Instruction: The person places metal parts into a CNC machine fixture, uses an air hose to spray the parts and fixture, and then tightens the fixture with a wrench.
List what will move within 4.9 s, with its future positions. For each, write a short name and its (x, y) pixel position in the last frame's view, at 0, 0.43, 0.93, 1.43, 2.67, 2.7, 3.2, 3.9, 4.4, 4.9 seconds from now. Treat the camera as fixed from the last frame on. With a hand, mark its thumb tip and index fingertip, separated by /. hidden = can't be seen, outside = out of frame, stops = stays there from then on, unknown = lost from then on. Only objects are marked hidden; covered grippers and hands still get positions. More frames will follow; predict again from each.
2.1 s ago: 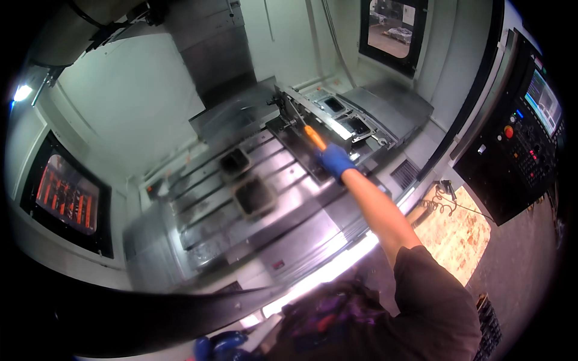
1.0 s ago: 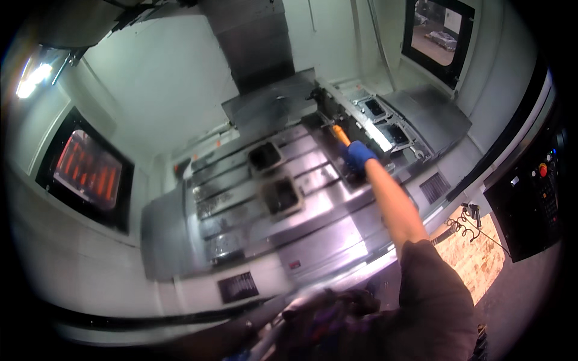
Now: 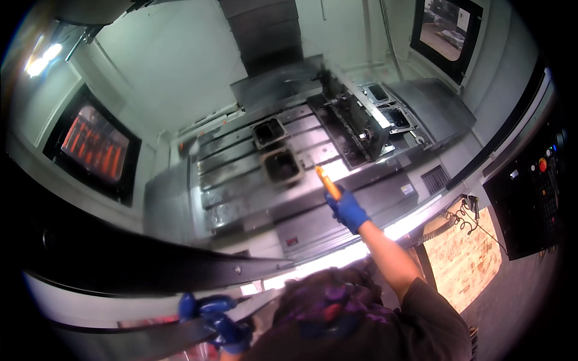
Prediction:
orange air blow gun: (329, 184) (305, 161) (299, 183) (330, 231) (324, 204) (323, 205) (359, 227) (436, 191) (422, 160) (424, 156)
left hand: (213, 316)/(180, 295) (217, 314)/(184, 293) (216, 314)/(182, 292) (216, 315)/(184, 289) (251, 304)/(229, 291) (261, 300)/(237, 291) (281, 314)/(280, 315) (344, 265)/(345, 268) (332, 280)/(330, 281) (333, 268)/(335, 270)
right hand: (326, 193)/(326, 192) (304, 171)/(305, 177) (304, 195)/(304, 197) (334, 246)/(334, 237) (330, 220)/(329, 219) (327, 220)/(326, 219) (371, 241)/(369, 224) (448, 194)/(444, 191) (437, 162)/(431, 164) (433, 161)/(430, 165)

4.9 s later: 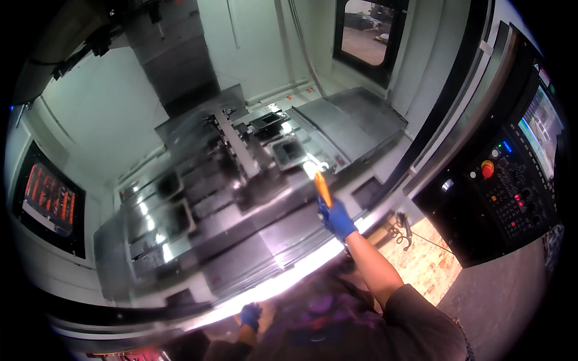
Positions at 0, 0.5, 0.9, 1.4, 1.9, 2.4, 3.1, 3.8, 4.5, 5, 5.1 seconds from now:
orange air blow gun: (322, 190) (420, 211) (419, 166) (412, 193) hidden hidden hidden hidden hidden hidden hidden
dark flanged metal housing: (269, 125) (269, 125) (269, 125) (269, 125) (269, 119) (267, 130) (283, 102) (252, 110) (243, 119) stops
left hand: (256, 303)/(259, 304) (260, 304)/(260, 303) (271, 266)/(273, 269) (313, 238)/(315, 242) (292, 111)/(279, 114) (284, 121)/(280, 121) (266, 105)/(260, 90) (225, 112)/(213, 106) (240, 120)/(219, 117) stops
right hand: (319, 200)/(319, 204) (403, 215)/(408, 207) (410, 168)/(424, 164) (372, 231)/(369, 232) (328, 151)/(322, 149) (331, 143)/(326, 146) (296, 93)/(286, 94) (257, 109)/(251, 108) (248, 114)/(243, 121) stops

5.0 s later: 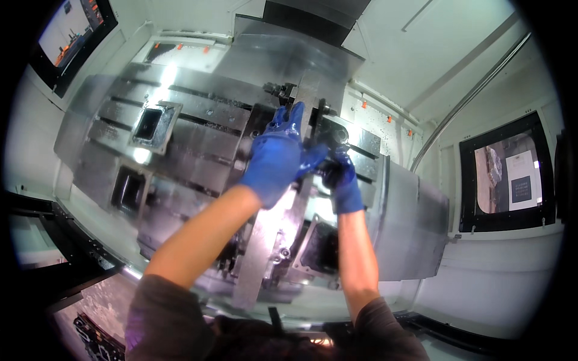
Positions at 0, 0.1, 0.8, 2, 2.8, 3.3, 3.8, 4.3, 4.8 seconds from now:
left hand: (319, 150)/(294, 106) (320, 149)/(294, 106) (313, 145)/(299, 104) (314, 105)/(315, 92) (306, 96)/(311, 93) (304, 94)/(307, 92) (308, 97)/(309, 94) (315, 98)/(314, 94) (313, 87)/(322, 71)
right hand: (337, 147)/(327, 138) (335, 146)/(326, 136) (332, 150)/(317, 142) (314, 105)/(311, 94) (328, 109)/(322, 105) (324, 112)/(319, 113) (318, 112)/(315, 109) (316, 117)/(316, 107) (369, 145)/(354, 144)

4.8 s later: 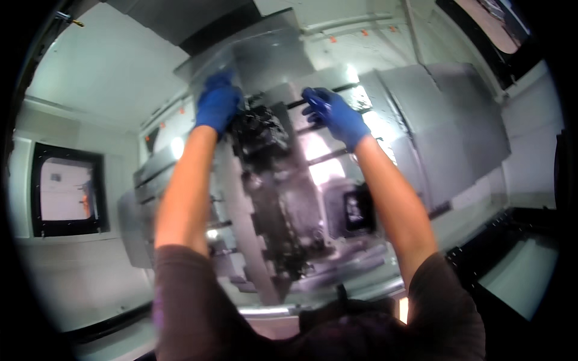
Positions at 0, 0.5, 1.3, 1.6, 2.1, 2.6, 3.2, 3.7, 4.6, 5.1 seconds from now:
dark flanged metal housing: (352, 208) (351, 209) (388, 244) (373, 257) (326, 207) (298, 225) (295, 216) (294, 223) (294, 240) (294, 240)
left hand: (233, 90)/(230, 72) (382, 214)/(368, 181) (381, 281)/(370, 230) (305, 261)/(318, 241) (244, 260)/(221, 238) (295, 252)/(262, 226) (297, 245)/(249, 216) (294, 244)/(248, 216) (291, 274)/(285, 258) (296, 264)/(300, 243)
right hand: (308, 92)/(305, 99) (405, 228)/(402, 220) (387, 247)/(385, 224) (408, 259)/(391, 227) (350, 215)/(341, 187) (312, 222)/(305, 205) (313, 218)/(305, 195) (315, 213)/(305, 212) (308, 261)/(293, 254) (298, 253)/(291, 241)

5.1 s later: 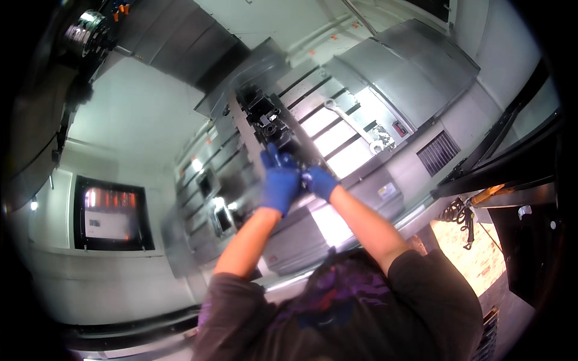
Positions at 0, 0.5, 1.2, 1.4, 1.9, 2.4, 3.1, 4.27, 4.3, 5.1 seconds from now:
left hand: (297, 178)/(295, 161) (290, 179)/(293, 160) (294, 183)/(295, 161) (295, 182)/(294, 159) (243, 198)/(236, 185) (263, 128)/(249, 112) (267, 123)/(261, 109) stops
right hand: (301, 178)/(294, 172) (304, 169)/(305, 171) (302, 169)/(300, 166) (302, 170)/(301, 167) (300, 167)/(302, 167) (294, 113)/(294, 122) (262, 121)/(257, 119) (276, 124)/(273, 122) stops

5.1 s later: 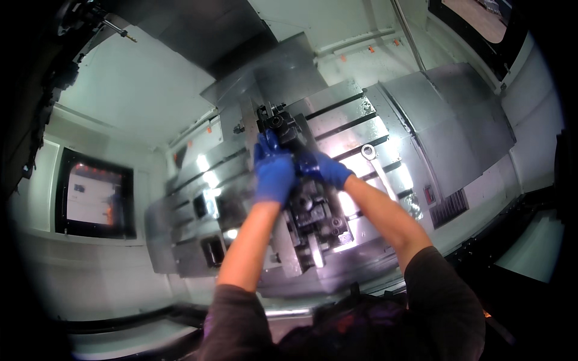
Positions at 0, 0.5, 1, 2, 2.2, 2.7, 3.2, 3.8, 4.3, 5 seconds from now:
dark flanged metal housing: (213, 251) (213, 251) (213, 251) (231, 249) (244, 246) (235, 253) (237, 152) (259, 157) (252, 161) (258, 152)
left hand: (291, 164)/(285, 145) (226, 291)/(232, 290) (229, 285)/(222, 281) (239, 269)/(236, 259) (247, 268)/(241, 257) (227, 247)/(223, 226) (222, 159)/(227, 151) (244, 156)/(254, 151) (247, 159)/(253, 153) (246, 153)/(254, 147)
right hand: (299, 168)/(294, 163) (357, 222)/(349, 221) (366, 271)/(362, 277) (224, 260)/(228, 253) (247, 251)/(247, 252) (218, 262)/(225, 248) (250, 139)/(252, 121) (243, 143)/(239, 125) (243, 141)/(239, 121) (246, 142)/(251, 104)

